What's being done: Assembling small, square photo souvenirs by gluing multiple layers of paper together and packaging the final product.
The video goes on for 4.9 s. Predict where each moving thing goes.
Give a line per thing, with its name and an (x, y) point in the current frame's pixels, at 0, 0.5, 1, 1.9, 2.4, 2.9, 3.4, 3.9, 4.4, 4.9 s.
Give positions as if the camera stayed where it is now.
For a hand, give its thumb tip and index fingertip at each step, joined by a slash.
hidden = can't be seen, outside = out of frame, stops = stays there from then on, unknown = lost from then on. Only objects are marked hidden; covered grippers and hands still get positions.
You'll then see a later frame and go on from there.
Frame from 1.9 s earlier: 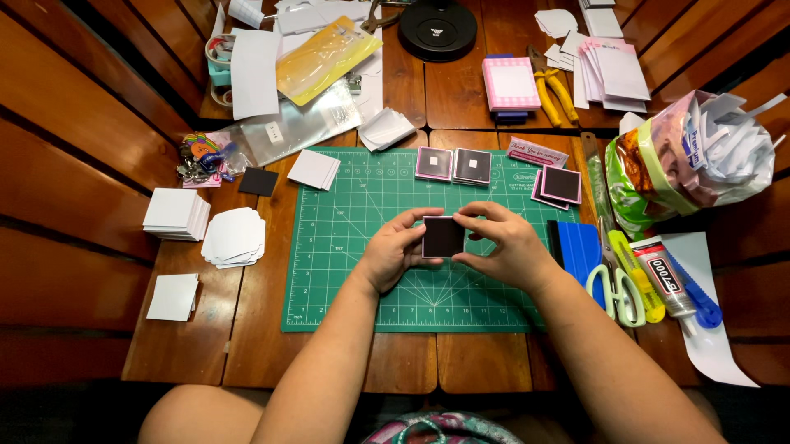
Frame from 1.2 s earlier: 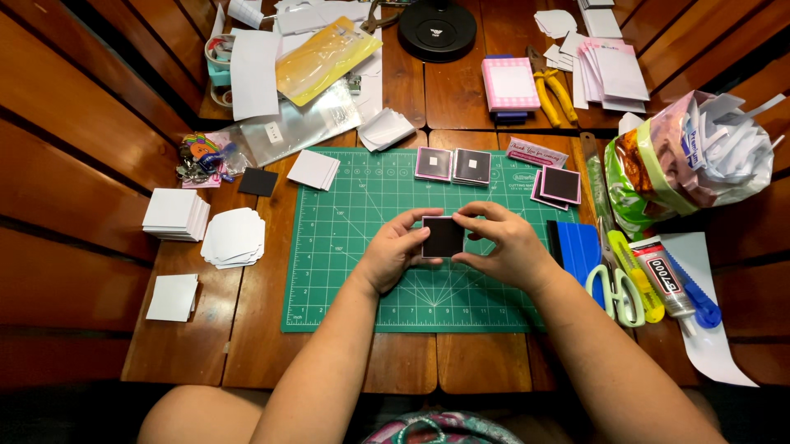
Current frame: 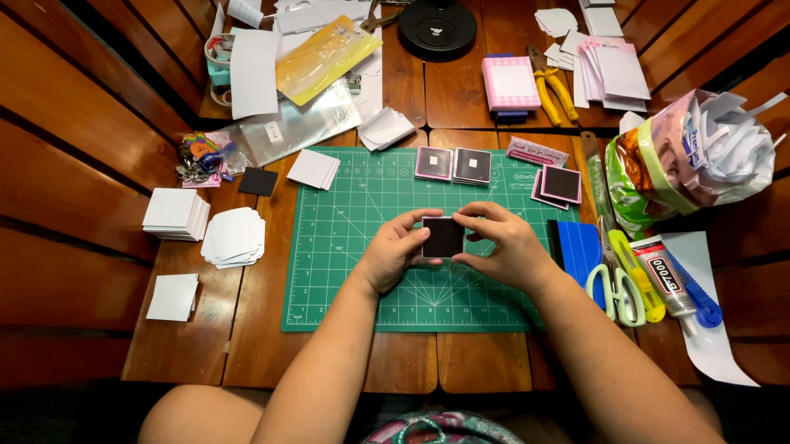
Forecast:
pink-bordered square photo card: (442, 237) (442, 237) (441, 235) (446, 239) (446, 237) (441, 241) (444, 241) (452, 226) stops
black square magnet sheet: (443, 237) (443, 237) (441, 235) (446, 239) (446, 237) (441, 241) (444, 241) (452, 226) stops
left hand: (430, 229)/(441, 210) (430, 231)/(439, 210) (429, 229)/(437, 207) (431, 232)/(439, 214) (432, 231)/(439, 220) (433, 225)/(436, 226) (442, 225)/(439, 226) (438, 224)/(442, 234) (449, 239)/(446, 250) (444, 236)/(446, 248)
right hand: (453, 258)/(456, 216) (452, 258)/(456, 217) (474, 217)/(470, 206) (456, 224)/(454, 220) (455, 221)/(452, 221) (454, 225)/(449, 230) (447, 229)/(448, 231) (462, 234)/(460, 231) (456, 238)/(457, 251) (461, 237)/(462, 249)

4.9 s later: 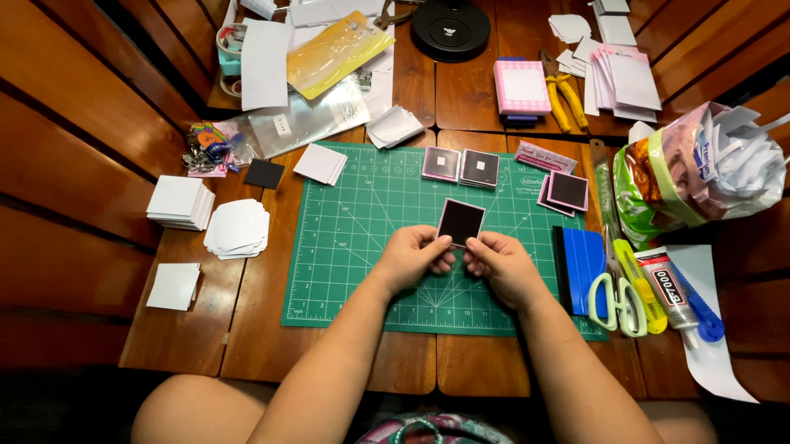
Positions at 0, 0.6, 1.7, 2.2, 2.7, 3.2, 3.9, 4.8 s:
pink-bordered square photo card: (460, 223) (452, 227) (461, 228) (454, 236) (450, 247) (453, 248) (457, 236) (447, 229)
black square magnet sheet: (460, 223) (452, 227) (461, 228) (454, 235) (450, 247) (453, 248) (457, 236) (447, 229)
left hand: (451, 237)/(452, 249) (455, 238)/(450, 244) (444, 236)/(447, 241) (455, 241)/(448, 230) (448, 231)/(444, 227) (448, 230)/(448, 229) (445, 232)/(442, 233) (440, 234)/(433, 214)
right hand: (467, 238)/(468, 251) (466, 243)/(464, 253) (462, 245)/(468, 259) (458, 246)/(461, 255) (461, 239)/(460, 241) (468, 230)/(465, 232) (464, 238)/(461, 243) (468, 247)/(476, 219)

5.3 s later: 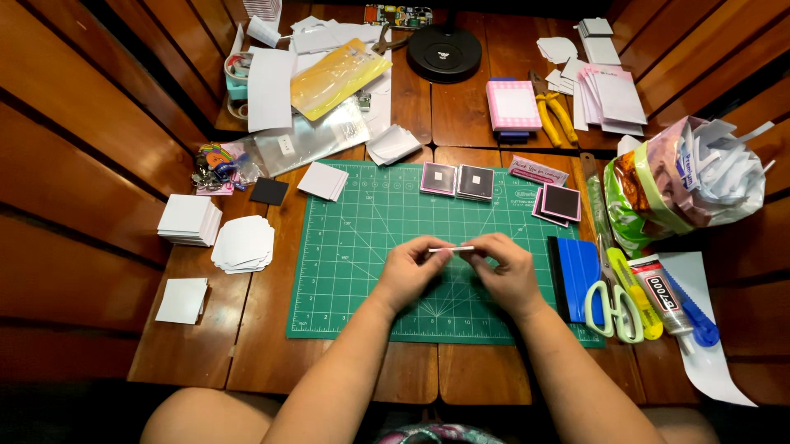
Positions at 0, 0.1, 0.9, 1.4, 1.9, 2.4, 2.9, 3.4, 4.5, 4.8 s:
pink-bordered square photo card: (452, 249) (453, 248) (450, 257) (433, 237) (435, 235) (437, 236) (439, 240) (435, 238) (440, 241) (441, 240)
left hand: (446, 246)/(451, 247) (461, 263)/(453, 248) (456, 259)/(446, 256) (443, 234)/(436, 232) (443, 231)/(435, 233) (443, 232)/(434, 237) (446, 235)/(441, 234) (441, 232)/(437, 232) (445, 236)/(438, 240) (445, 236)/(439, 239)
right hand: (465, 254)/(461, 247) (461, 255)/(463, 250) (461, 240)/(465, 212) (471, 227)/(466, 220) (486, 237)/(482, 229) (482, 239)/(480, 231) (463, 230)/(458, 214) (456, 226)/(452, 214) (450, 244)/(448, 224) (452, 243)/(451, 225)

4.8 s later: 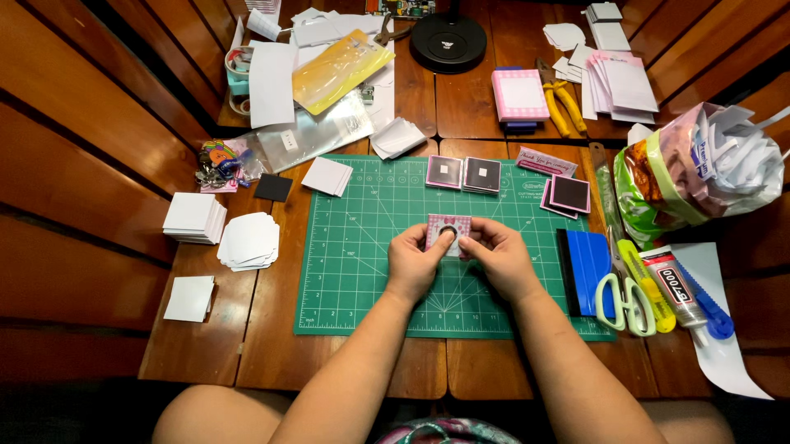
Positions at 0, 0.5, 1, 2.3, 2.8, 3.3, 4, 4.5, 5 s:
pink-bordered square photo card: (448, 236) (446, 235) (451, 231) (456, 236) (453, 247) (440, 246) (582, 180) (566, 190) (560, 194)
black square magnet sheet: hidden hidden hidden (456, 236) (453, 247) (436, 244) (582, 179) (566, 190) (560, 194)
left hand: (452, 231)/(446, 235) (450, 229)/(445, 230) (409, 207)/(450, 219) (460, 251)/(455, 234) (446, 234)/(447, 235) (429, 226)/(440, 239) (444, 234)/(458, 230) (446, 234)/(457, 232) (423, 222)/(432, 220)
right hand: (459, 238)/(458, 219) (448, 258)/(466, 202) (450, 255)/(464, 202) (455, 256)/(460, 213) (455, 268)/(450, 225) (424, 272)/(445, 212) (569, 191)/(599, 161) (554, 195)/(568, 173) (605, 91)/(624, 76)

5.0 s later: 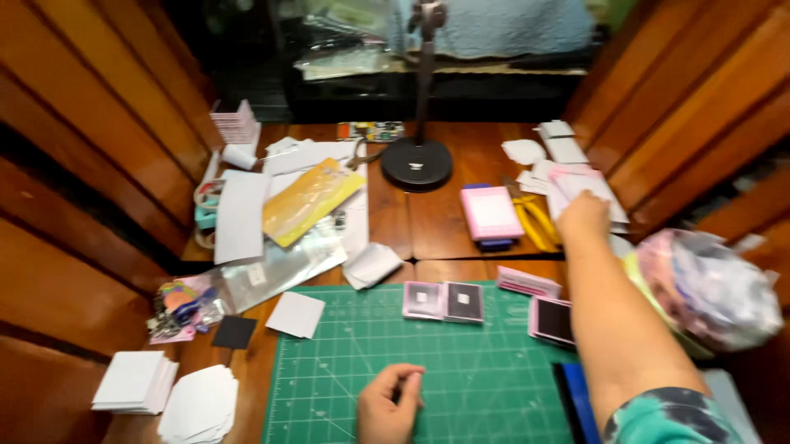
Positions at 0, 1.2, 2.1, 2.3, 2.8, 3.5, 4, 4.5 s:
pink packaged photo souvenir: (584, 189) (570, 199) (541, 136) (543, 141) (542, 151) (542, 159) stops
left hand: (411, 374)/(420, 370) (426, 383)/(431, 381) stops
right hand: (570, 213)/(583, 198) (597, 206)/(590, 210) (561, 161)/(557, 161) (560, 167)/(557, 167) (557, 173)/(556, 174) (559, 181)/(558, 180) (565, 184)/(568, 181) (564, 184)/(565, 179)

